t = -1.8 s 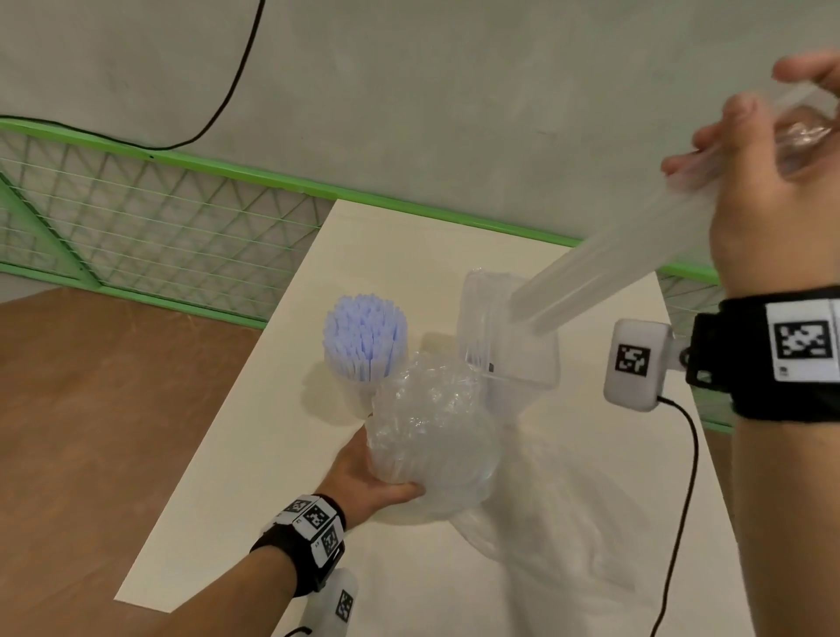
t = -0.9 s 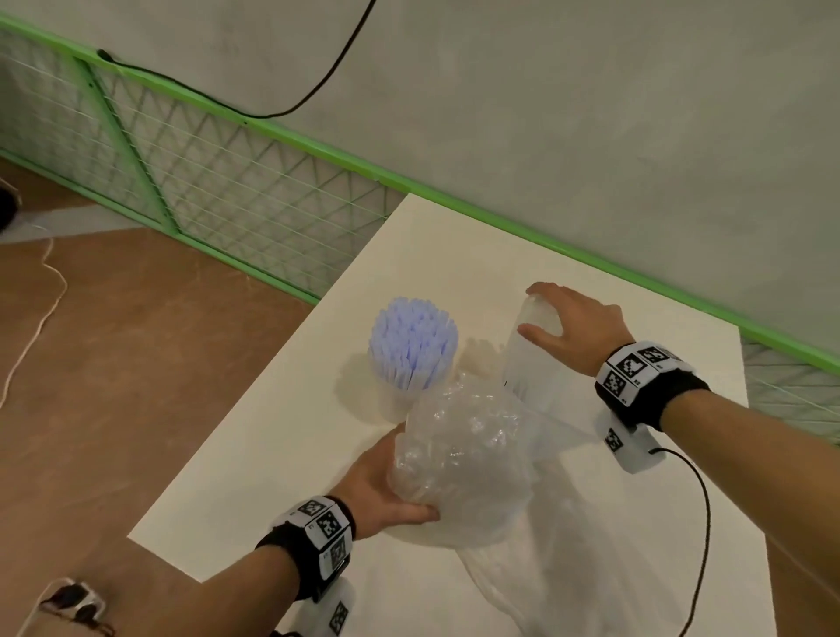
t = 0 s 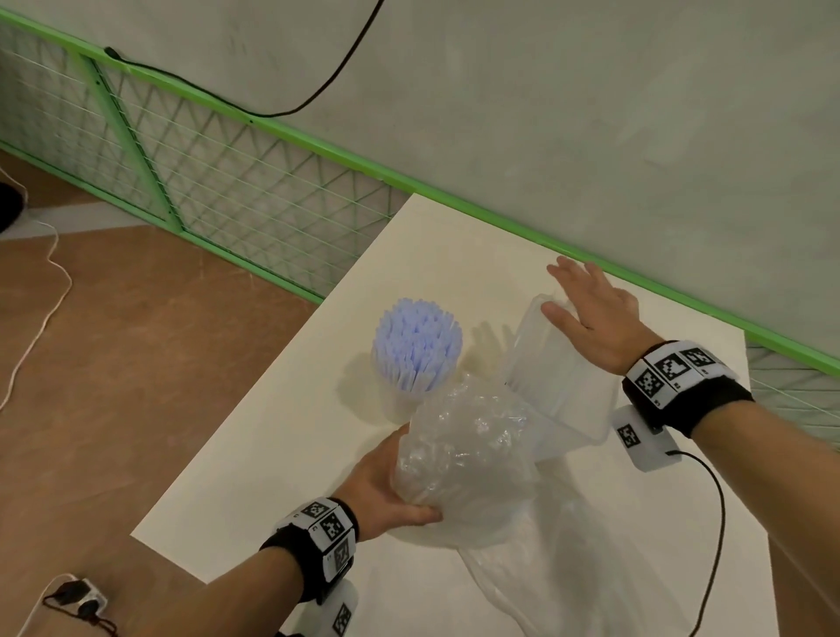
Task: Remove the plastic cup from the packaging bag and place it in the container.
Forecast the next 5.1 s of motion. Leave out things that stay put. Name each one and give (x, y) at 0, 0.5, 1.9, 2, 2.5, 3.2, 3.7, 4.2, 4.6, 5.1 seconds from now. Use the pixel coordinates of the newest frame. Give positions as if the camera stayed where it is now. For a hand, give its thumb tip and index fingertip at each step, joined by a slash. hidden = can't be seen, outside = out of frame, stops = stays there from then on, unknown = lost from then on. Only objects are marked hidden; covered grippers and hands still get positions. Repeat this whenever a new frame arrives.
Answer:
small bunch of clear straws: hidden hidden hidden hidden (511, 489) (677, 440) (629, 350) hidden hidden hidden
left hand: (444, 513)/(433, 436) (441, 518)/(428, 446) (442, 518)/(430, 449) (443, 516)/(432, 450) (440, 519)/(427, 451) (437, 518)/(427, 456) (440, 515)/(428, 448) stops
right hand: (546, 302)/(549, 272) (589, 516)/(578, 452) (484, 485)/(492, 459) (485, 482)/(487, 462) (505, 481)/(508, 450) (778, 354)/(811, 318) (689, 262)/(700, 245) (558, 347)/(560, 306) (550, 311)/(551, 298) (565, 309)/(569, 311)

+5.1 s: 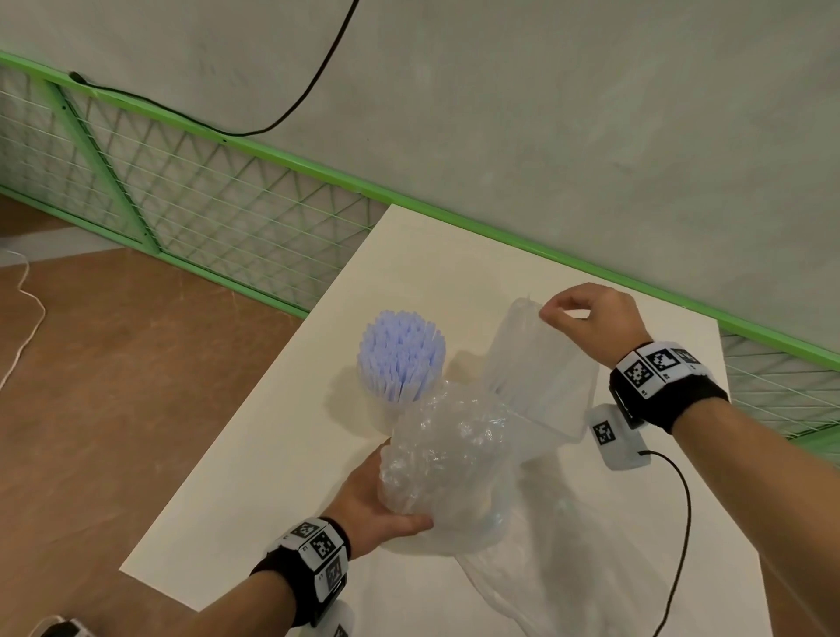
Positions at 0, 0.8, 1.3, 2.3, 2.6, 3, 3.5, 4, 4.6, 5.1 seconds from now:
small bunch of clear straws: hidden hidden hidden hidden hidden (504, 453) (518, 446) (712, 314) hidden hidden
right hand: (543, 312)/(548, 313) (511, 317)/(513, 289) (549, 441)/(527, 389) (477, 465)/(497, 421) (476, 449)/(506, 414) (492, 434)/(497, 422) (520, 411)/(532, 391) outside (521, 348)/(541, 285) (512, 342)/(517, 286)

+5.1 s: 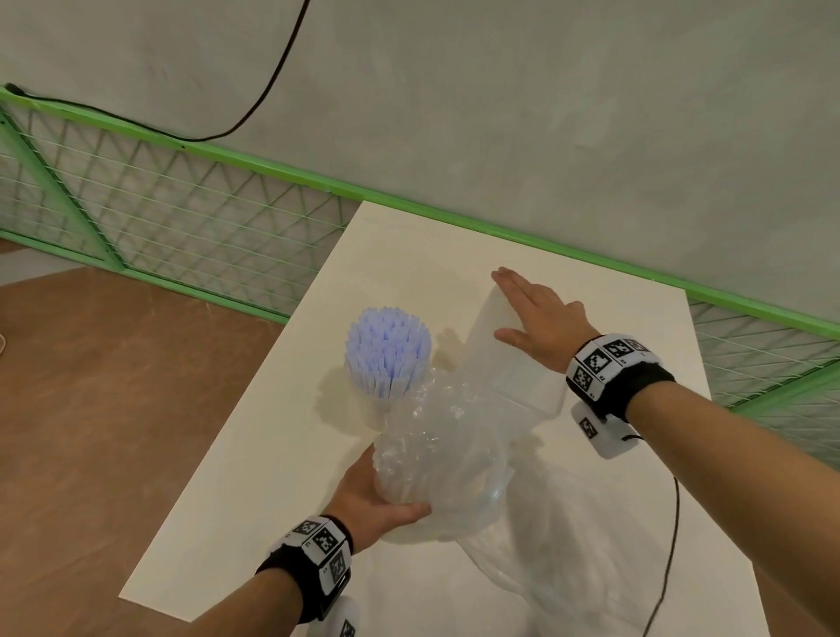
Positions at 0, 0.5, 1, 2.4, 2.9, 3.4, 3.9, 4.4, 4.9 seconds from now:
large bundle of clear straws: (437, 443) (437, 443) (431, 437) (423, 435) (419, 434) (418, 434) (424, 432) stops
small bunch of clear straws: hidden hidden hidden hidden (480, 465) (482, 460) (546, 425) (585, 323) hidden
right hand: (495, 328)/(495, 273) (518, 308)/(518, 263) (469, 489)/(489, 381) (446, 467)/(459, 441) (454, 451)/(462, 439) (460, 449)/(471, 434) (571, 356)/(604, 339) (618, 240)/(647, 235) (508, 346)/(519, 325)

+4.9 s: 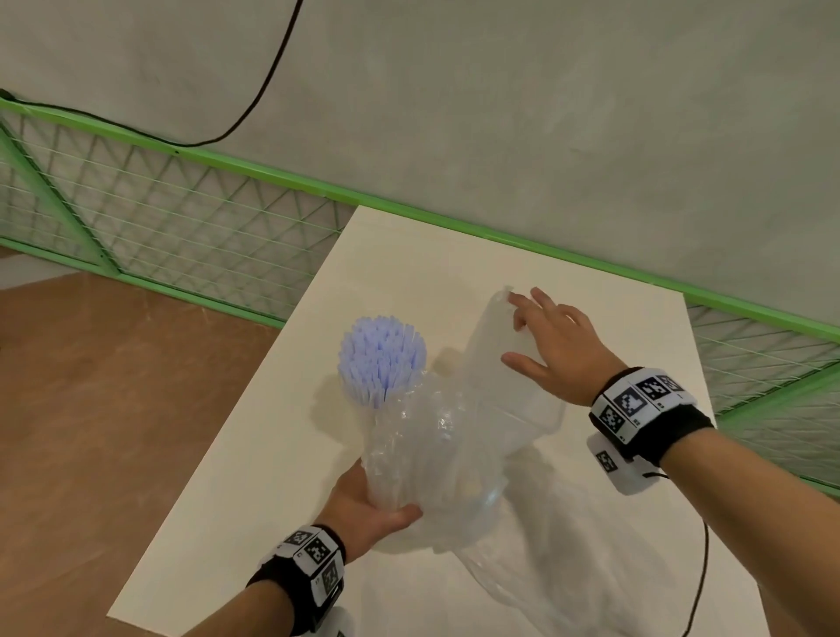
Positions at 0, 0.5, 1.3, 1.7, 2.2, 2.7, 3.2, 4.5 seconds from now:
large bundle of clear straws: (425, 447) (425, 445) (436, 480) (422, 473) (422, 469) (414, 462) (416, 459) (425, 448)
small bunch of clear straws: hidden hidden hidden hidden hidden hidden (487, 473) (580, 441)
left hand: (420, 512)/(403, 466) (420, 512)/(403, 466) (428, 559)/(409, 455) (433, 546)/(405, 432) (438, 536)/(416, 447) (436, 536)/(406, 436) (440, 526)/(406, 414) (436, 506)/(410, 417)
right hand: (505, 355)/(515, 333) (522, 354)/(523, 308) (449, 523)/(488, 397) (443, 493)/(454, 420) (443, 487)/(447, 416) (441, 475)/(451, 405) (458, 471)/(474, 423) (632, 353)/(641, 331)

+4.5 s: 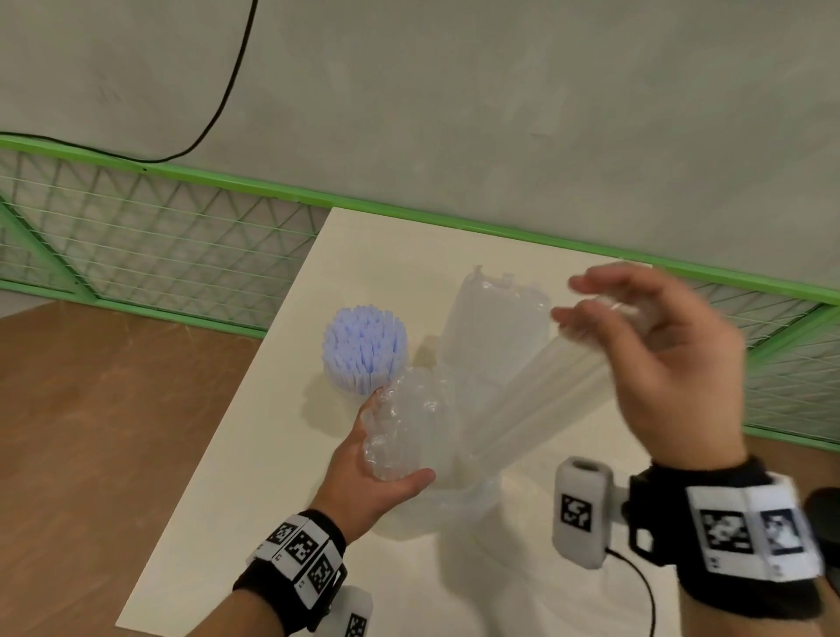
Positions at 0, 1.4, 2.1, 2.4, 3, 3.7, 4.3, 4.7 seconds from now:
small bunch of clear straws: hidden hidden hidden hidden (462, 418) (457, 410) (523, 365) (557, 275)
right hand: (587, 305)/(592, 283) (472, 407)/(452, 333) (449, 424)/(440, 382) (443, 425)/(446, 390) (450, 408)/(440, 383) (437, 402)/(438, 389) (526, 285)/(538, 260) (573, 186)/(590, 173)

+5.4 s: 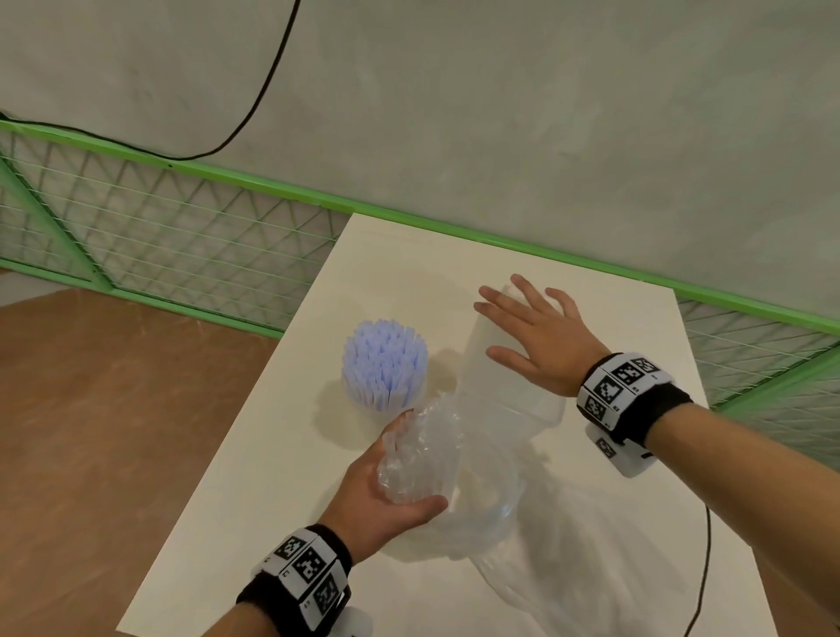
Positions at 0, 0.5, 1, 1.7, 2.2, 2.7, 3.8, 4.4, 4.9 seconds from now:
large bundle of clear straws: (420, 450) (418, 452) (417, 461) (407, 468) (406, 471) (406, 469) (408, 461) stops
left hand: (445, 503)/(418, 417) (442, 503)/(419, 418) (439, 516)/(420, 422) (436, 518)/(414, 436) (435, 518)/(416, 432) (432, 514)/(414, 431) (438, 509)/(414, 422) stops
right hand: (491, 346)/(479, 304) (487, 340)/(482, 294) (451, 447)/(424, 399) (440, 438)/(441, 419) (431, 437)/(425, 416) (448, 422)/(447, 412) (511, 323)/(498, 294) (487, 337)/(474, 317) (491, 393)/(460, 338)

